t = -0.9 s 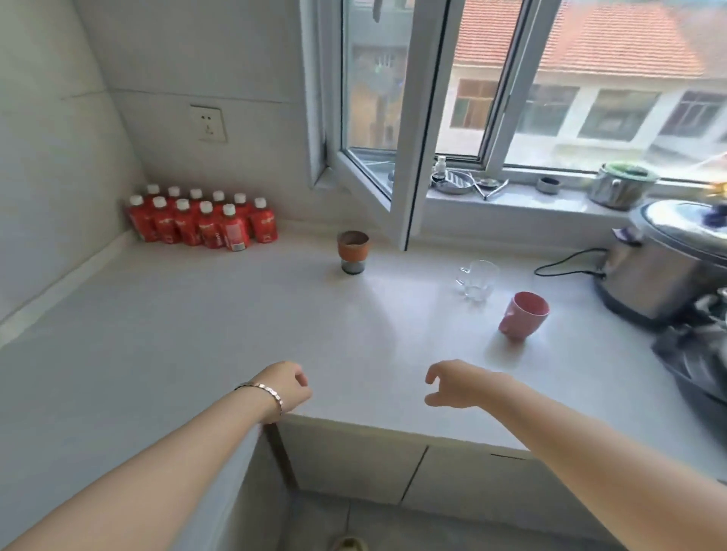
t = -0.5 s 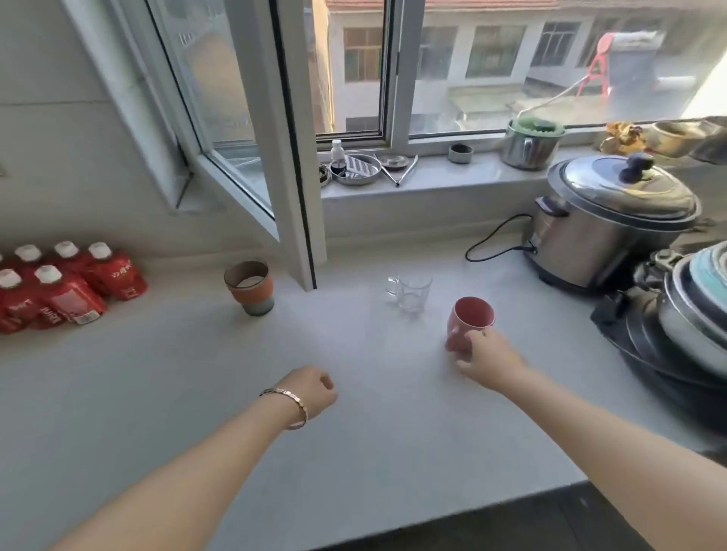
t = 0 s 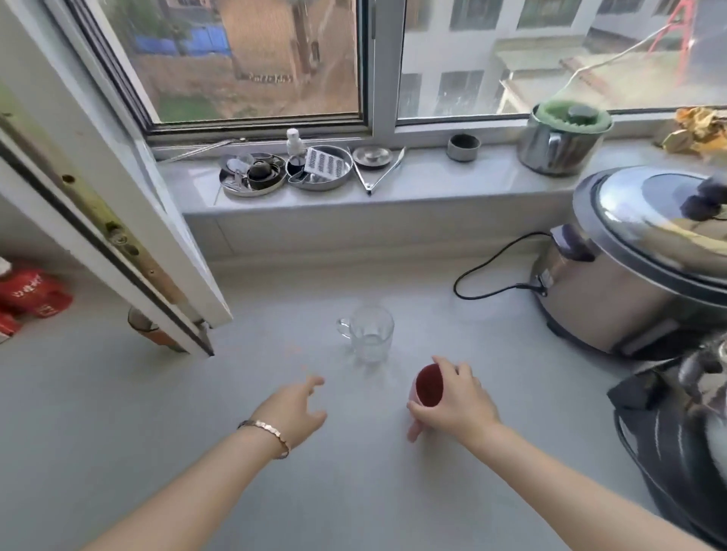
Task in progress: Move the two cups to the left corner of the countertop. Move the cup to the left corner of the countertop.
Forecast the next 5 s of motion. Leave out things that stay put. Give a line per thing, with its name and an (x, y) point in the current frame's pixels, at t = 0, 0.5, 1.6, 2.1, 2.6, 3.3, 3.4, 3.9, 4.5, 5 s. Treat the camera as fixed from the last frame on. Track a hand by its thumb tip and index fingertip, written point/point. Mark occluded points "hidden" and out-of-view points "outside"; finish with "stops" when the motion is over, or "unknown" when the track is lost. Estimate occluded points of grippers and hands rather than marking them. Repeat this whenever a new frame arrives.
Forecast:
pink mug: (429, 393) (452, 351) outside hidden hidden hidden hidden hidden hidden hidden
left hand: (323, 408)/(322, 377) (379, 355)/(376, 315) unknown
right hand: (407, 402)/(433, 356) (439, 359)/(448, 316) outside unknown

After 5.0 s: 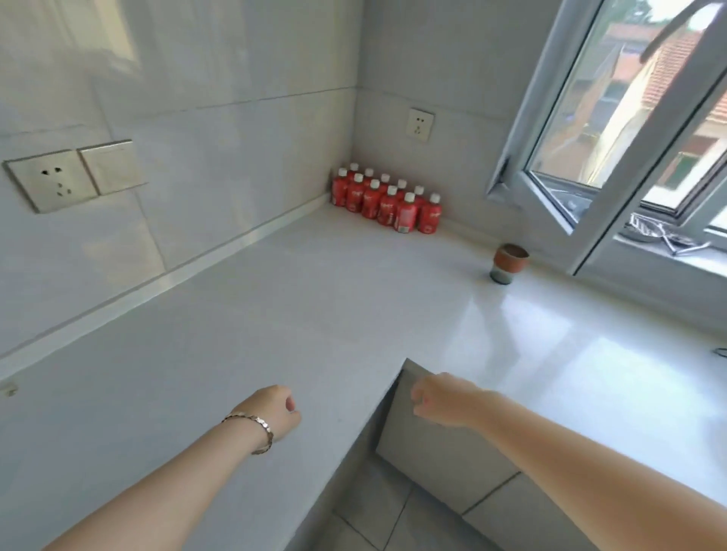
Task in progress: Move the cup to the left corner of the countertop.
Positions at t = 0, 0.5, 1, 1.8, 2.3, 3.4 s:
glass tumbler with orange sleeve: (508, 264) (508, 264) (508, 264) (498, 267) (397, 294) outside
left hand: (295, 411)/(292, 410) (406, 311)/(406, 315) (435, 268)/(430, 271) (423, 279)/(425, 279) (323, 347)/(330, 344) outside
right hand: (417, 403)/(414, 400) (505, 326)/(499, 325) (506, 255)/(509, 255) (489, 261)/(498, 246) (394, 293)/(381, 266) outside

